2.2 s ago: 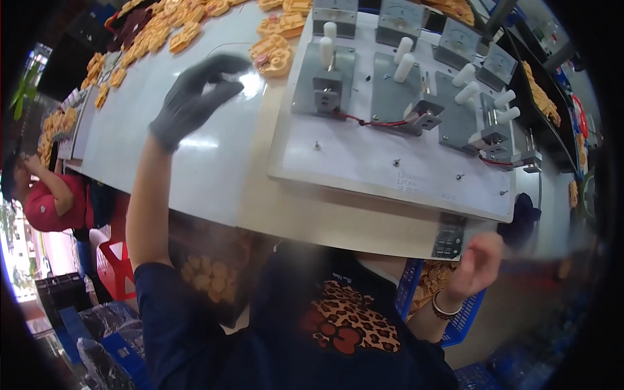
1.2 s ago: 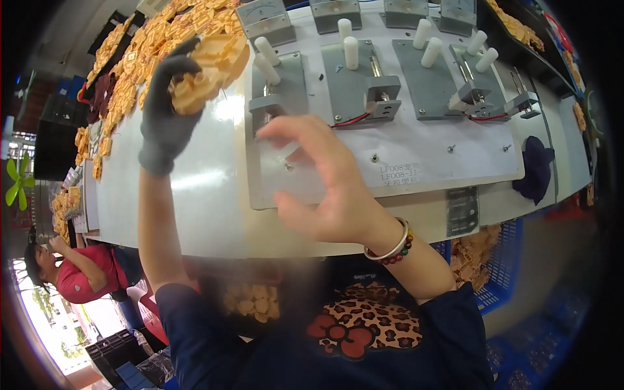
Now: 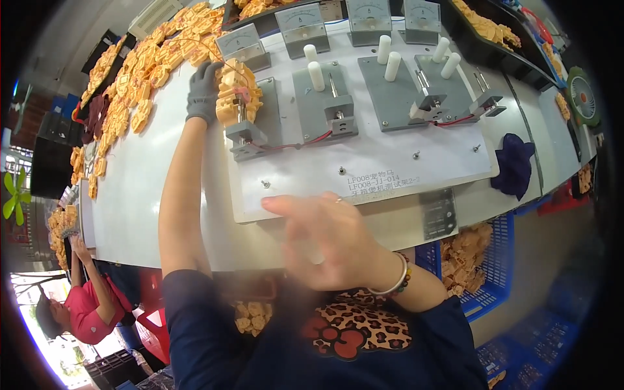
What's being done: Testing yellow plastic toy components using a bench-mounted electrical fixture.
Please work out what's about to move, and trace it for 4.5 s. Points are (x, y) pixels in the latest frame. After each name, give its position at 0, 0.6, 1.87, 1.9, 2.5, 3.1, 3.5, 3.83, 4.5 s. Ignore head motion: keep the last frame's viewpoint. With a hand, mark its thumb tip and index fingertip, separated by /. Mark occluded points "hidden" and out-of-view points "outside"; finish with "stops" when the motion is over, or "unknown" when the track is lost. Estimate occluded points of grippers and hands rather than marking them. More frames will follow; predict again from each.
yellow plastic toy gearbox: hidden (239, 39) (314, 74) stops
yellow plastic toy gearbox: hidden hidden (153, 110) (157, 110) (357, 13) (398, 77) (395, 64) stops
grey sliding probe clamp: (432, 110) (432, 110) (432, 110) (432, 110) (440, 132) (440, 128) (433, 111) stops
grey sliding probe clamp: (488, 103) (488, 103) (488, 103) (488, 103) (488, 103) (488, 103) (488, 103) (488, 103) (497, 132)
left hand: (221, 83)/(218, 63) (213, 45)/(224, 15) (169, 115)/(151, 116) (171, 114)/(156, 118) outside (426, 47)/(438, 54) (193, 32)/(189, 33) (214, 74)/(207, 60) (121, 50)/outside
right hand: (294, 242)/(269, 202) (338, 175)/(340, 132) (338, 186)/(368, 125) (340, 188)/(369, 126) (419, 154)/(431, 128) (413, 161)/(429, 117) (422, 160)/(472, 109) (419, 167)/(467, 115) (481, 139)/(495, 118)

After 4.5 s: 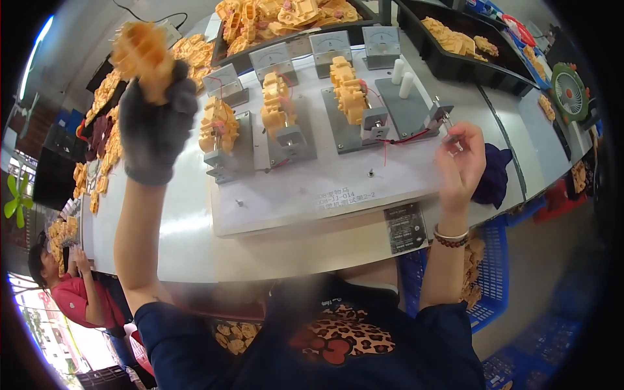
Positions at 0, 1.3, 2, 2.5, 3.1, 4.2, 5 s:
yellow plastic toy gearbox: (143, 58) (403, 80) stops
grey sliding probe clamp: (450, 139) (436, 112) stops
left hand: (122, 92)/(167, 51) (267, 223)/(268, 219) (242, 207)/(236, 207) (303, 193)/(297, 188) (250, 210)/(243, 203) (232, 212)/(228, 208) (252, 197)/(245, 194)
right hand: (438, 149)/(450, 126) (436, 159)/(443, 154) (436, 163)/(441, 161) (365, 178)/(370, 172) (427, 170)/(435, 160) (442, 158)/(442, 154) (377, 182)/(386, 179)

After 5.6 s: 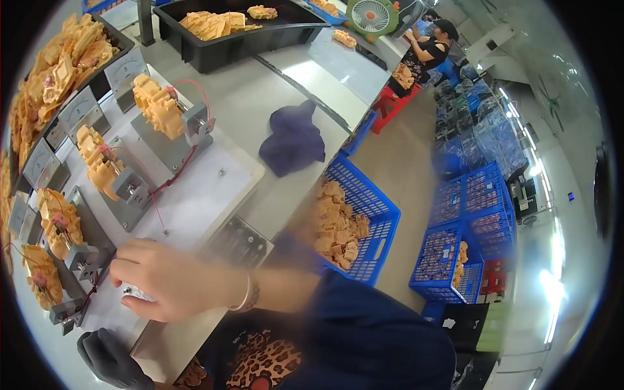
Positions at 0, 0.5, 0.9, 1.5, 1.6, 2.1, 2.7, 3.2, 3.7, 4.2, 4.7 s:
left hand: (96, 332)/(101, 342) (95, 326)/(94, 327) (96, 327)/(91, 321) (38, 308)/(27, 280) (41, 281)/(41, 262) unknown
right hand: (133, 303)/(127, 285) (133, 298)/(127, 279) (133, 296)/(128, 277) (102, 342)/(59, 310) (107, 346)/(74, 331) (115, 358)/(69, 327) (131, 292)/(126, 284) (133, 290)/(137, 285) (138, 289)/(138, 281) (134, 281)/(132, 271) (135, 281)/(132, 272)

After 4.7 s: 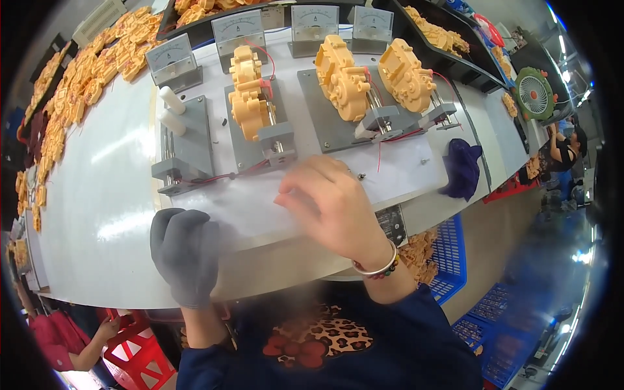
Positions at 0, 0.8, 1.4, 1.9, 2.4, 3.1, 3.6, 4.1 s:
right hand: (284, 200)/(292, 190) (282, 212)/(285, 149) (294, 214)/(294, 147) (361, 174)/(363, 162) (367, 183)/(373, 180) (366, 179)/(373, 170) (366, 181)/(372, 172) (360, 175)/(368, 163)

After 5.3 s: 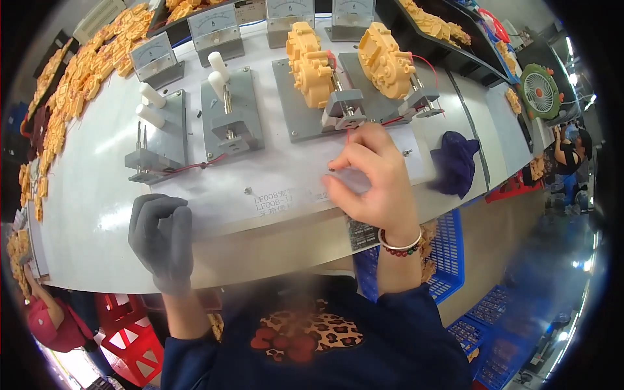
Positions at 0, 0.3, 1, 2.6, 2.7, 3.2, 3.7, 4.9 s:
yellow plastic toy gearbox: (309, 64) (309, 64) outside hidden hidden hidden hidden hidden
yellow plastic toy gearbox: (385, 60) (385, 60) (385, 60) (385, 60) (385, 60) (385, 60) (385, 60) (371, 47)
grey sliding probe clamp: (349, 115) (349, 115) (338, 122) (348, 115) stops
left hand: (179, 210)/(176, 207) (246, 140)/(251, 98) unknown
right hand: (334, 180)/(343, 172) (348, 148)/(384, 94) (312, 178)/(330, 113) (409, 153)/(414, 151) (409, 155)/(413, 150) (405, 147)/(409, 147) (406, 147)/(409, 146) (393, 134)/(414, 101)

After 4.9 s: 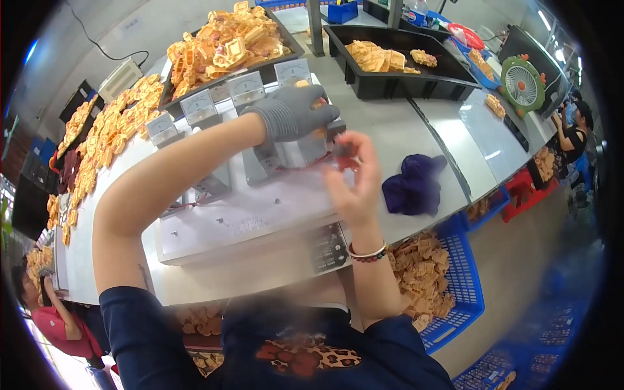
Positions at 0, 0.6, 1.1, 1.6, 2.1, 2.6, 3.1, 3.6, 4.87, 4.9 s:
yellow plastic toy gearbox: (312, 102) outside hidden hidden hidden hidden hidden hidden hidden hidden
yellow plastic toy gearbox: hidden hidden (157, 116) (164, 147) (137, 178) (147, 160) (167, 180) (164, 172) stops
yellow plastic toy gearbox: hidden hidden hidden hidden hidden hidden hidden hidden (144, 141) (154, 133)
grey sliding probe clamp: (155, 204) (155, 204) (155, 204) (155, 204) (155, 204) (158, 216) (161, 220) (161, 206) stops
left hand: (330, 120)/(325, 111) outside (160, 125)/(149, 108) (163, 155)/(155, 146) (136, 186)/(125, 173) (142, 163)/(143, 143) (153, 180)/(168, 166) (144, 151)/(118, 137) (142, 157)/(137, 137) (149, 149)/(147, 128)
right hand: (323, 169)/(338, 138) (326, 186)/(347, 139) (333, 182)/(359, 135) (343, 176)/(384, 137) (178, 248)/(171, 198) (181, 249)/(158, 218) (182, 252)/(156, 217) (174, 261)/(156, 217) (223, 233)/(213, 197) (223, 233)/(213, 198)

